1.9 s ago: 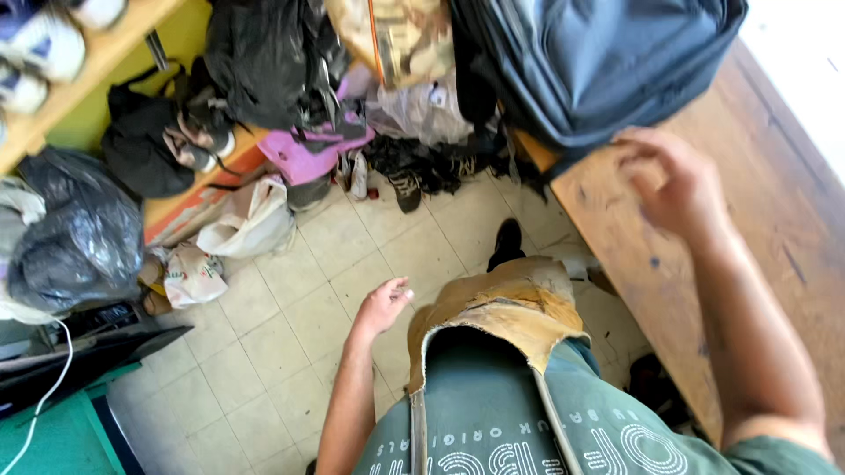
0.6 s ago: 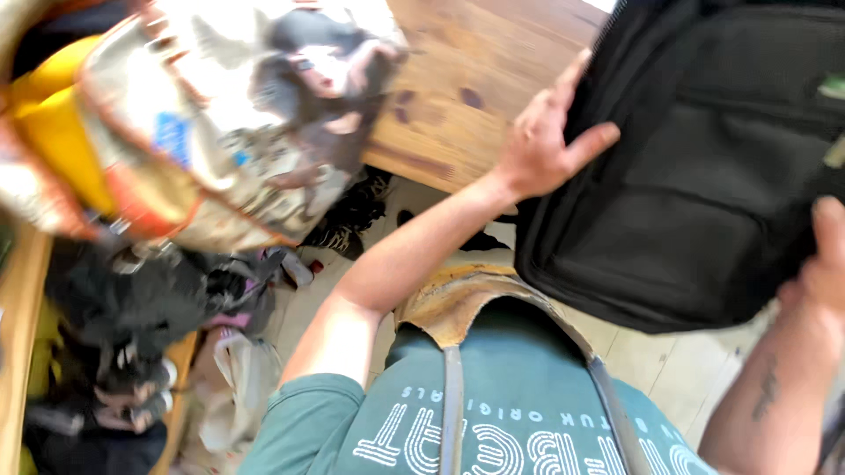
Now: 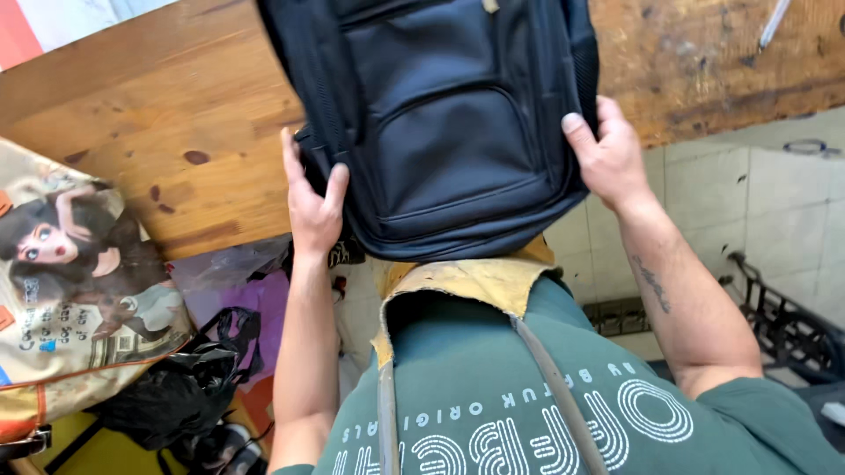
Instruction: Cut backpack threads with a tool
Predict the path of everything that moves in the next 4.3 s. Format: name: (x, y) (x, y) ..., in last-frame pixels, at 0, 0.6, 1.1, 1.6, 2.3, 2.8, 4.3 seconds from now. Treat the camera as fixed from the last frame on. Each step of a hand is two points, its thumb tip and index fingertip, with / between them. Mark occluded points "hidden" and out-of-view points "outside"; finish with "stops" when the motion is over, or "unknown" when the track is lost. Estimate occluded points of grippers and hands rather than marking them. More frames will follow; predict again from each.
black backpack: (442, 112) (430, 130) (451, 130) (445, 126) (452, 133) (388, 141) (399, 157)
left hand: (344, 169)/(285, 134) (417, 148)/(390, 107) (322, 191)/(344, 180) (306, 159)/(299, 142) (294, 187)/(282, 171) (423, 209)/(448, 185) (412, 234)/(419, 235)
right hand: (569, 115)/(574, 100) (649, 273)/(523, 130) (571, 201)/(559, 187) (605, 118)/(610, 70) (620, 175)/(647, 192) (452, 257)/(438, 244) (462, 247)/(470, 231)

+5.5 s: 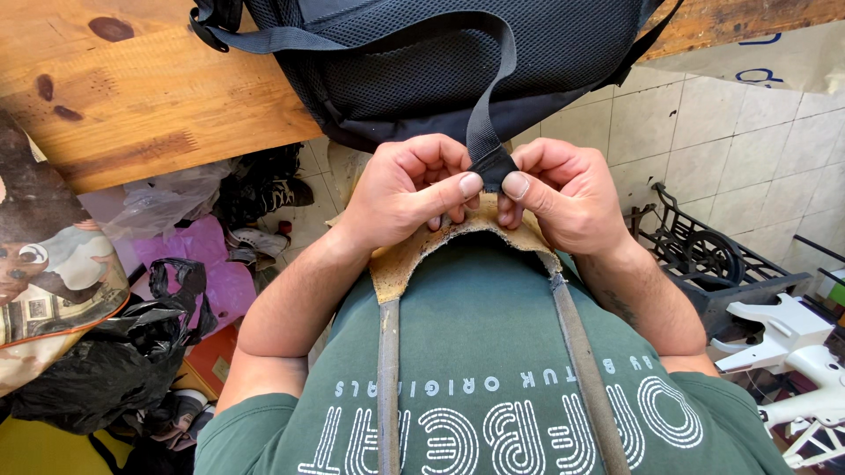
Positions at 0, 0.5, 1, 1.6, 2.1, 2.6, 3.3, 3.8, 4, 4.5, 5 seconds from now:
black backpack: (449, 46) (449, 45) (449, 44) (452, 44) (455, 50) (455, 61) (452, 67) (452, 66) (450, 66) (443, 71) (441, 73)
left hand: (479, 186)/(478, 180) (484, 179)/(477, 178) (468, 142)/(458, 102) (486, 173)/(481, 168) (465, 182)/(464, 197) (467, 185)/(463, 194) (453, 181)/(456, 187) (452, 176)/(450, 179) (443, 175)/(442, 178) (299, 240)/(288, 233) (131, 168)/(119, 178)
right hand: (506, 180)/(504, 181) (494, 180)/(497, 167) (505, 173)/(518, 159) (499, 163)/(517, 165) (513, 172)/(520, 189) (491, 189)/(497, 195) (479, 178)/(475, 168) (464, 182)/(469, 167) (468, 176)/(472, 164) (469, 167)/(471, 161) (335, 109)/(334, 99)

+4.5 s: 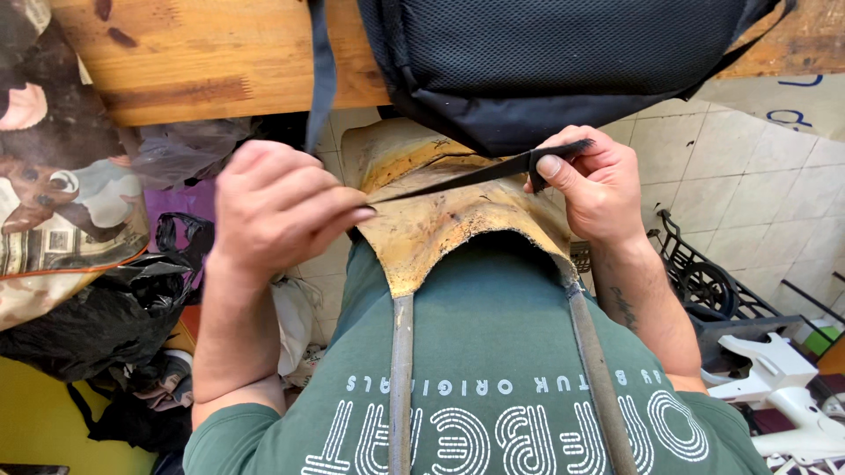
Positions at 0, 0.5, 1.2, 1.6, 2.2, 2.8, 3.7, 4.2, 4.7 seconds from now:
black backpack: (548, 53) (524, 70) (525, 37) (529, 39) (550, 44) (575, 4) outside outside outside
left hand: (374, 206)/(359, 197) (201, 105)/(182, 114) (372, 76)/(355, 25) (396, 74)/(393, 79) (410, 69)/(405, 64) outside (762, 32)/outside outside/(726, 2) outside/(724, 11)
right hand: (540, 159)/(541, 153) (418, 78)/(417, 67) (407, 58)/(410, 50) (406, 69)/(416, 67) (415, 67)/(420, 66) (642, 121)/(644, 110) outside/(761, 22) outside outside

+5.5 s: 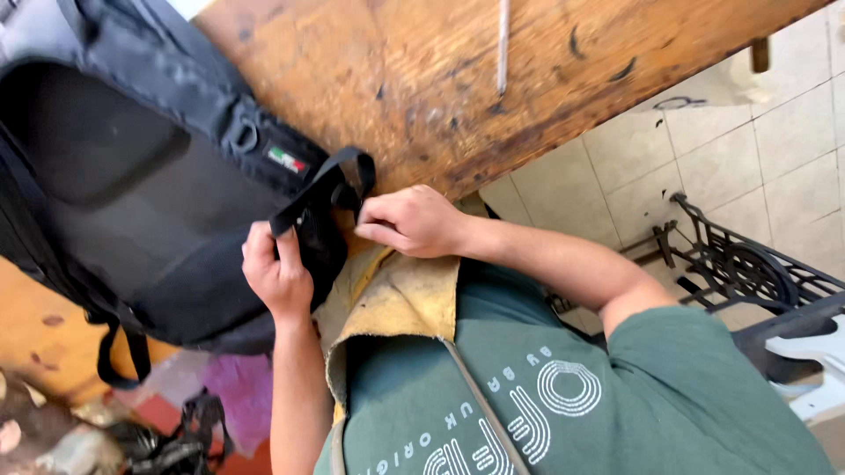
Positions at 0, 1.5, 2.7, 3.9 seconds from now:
black backpack: (152, 178) (511, 338) (511, 338) (195, 219)
blue-handled thread snips: hidden (648, 365) (549, 304) hidden
left hand: (284, 222)/(293, 233) (505, 354)/(517, 332) (375, 367)/(370, 355) (328, 216)/(332, 234)
right hand: (359, 228)/(368, 227) (614, 378)/(621, 374) (534, 298)/(545, 291) (281, 249)/(297, 252)

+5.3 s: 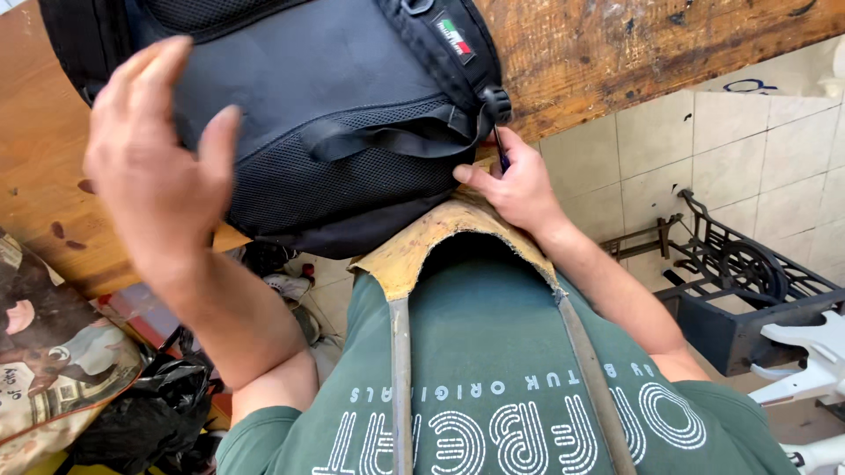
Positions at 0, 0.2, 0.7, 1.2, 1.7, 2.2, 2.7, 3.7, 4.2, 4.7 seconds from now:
black backpack: (297, 106) (270, 92) (313, 79) (350, 36) outside (368, 15) (363, 33) (375, 56) (376, 77) (382, 89)
blue-handled thread snips: (502, 152) (496, 149) (569, 105) (671, 10) (697, 47) (635, 62) outside outside (622, 28) (610, 35)
left hand: (254, 121)/(208, 60) (474, 111)/(492, 57) (430, 113)/(403, 104) outside (603, 17)/(561, 24) (589, 17)/(583, 40) (583, 23)/(557, 34) (578, 18)/(557, 31) (582, 14)/(555, 25) (585, 12)/(557, 22)
right hand: (458, 168)/(475, 145) (450, 159)/(469, 146) (519, 108)/(526, 75) (594, 38)/(599, 9) (657, 77)/(633, 78) (632, 85)/(589, 105) (601, 25)/(608, 30) (627, 8)/(626, 22) (630, 44)/(600, 78) (614, 53)/(596, 82)

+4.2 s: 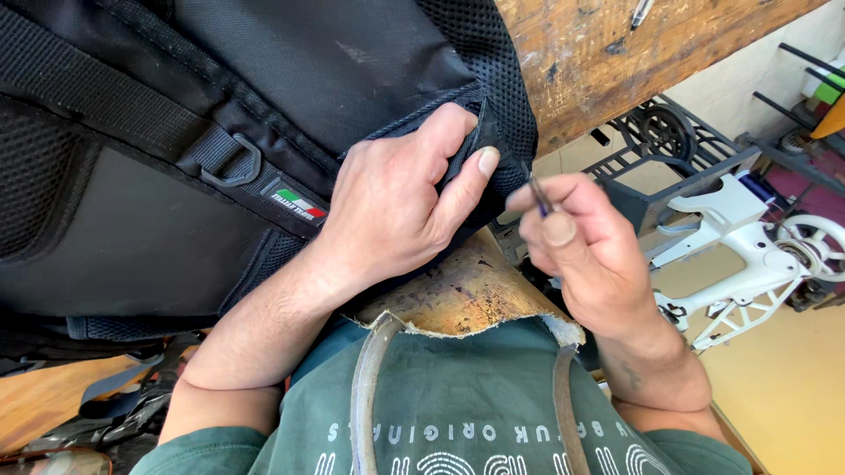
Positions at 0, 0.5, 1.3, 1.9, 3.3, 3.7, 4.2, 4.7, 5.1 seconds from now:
blue-handled thread snips: (543, 203) (532, 191) (524, 166) (518, 157) (569, 147) (533, 192) (524, 156) (518, 144) (520, 139)
right hand: (553, 224)/(519, 196) (535, 200)/(514, 205) (528, 180)/(512, 196) (525, 172)/(519, 196) (532, 137)/(539, 128) (547, 192)/(517, 208) (536, 163)/(517, 187) (527, 153)/(516, 181) (529, 152)/(523, 181)

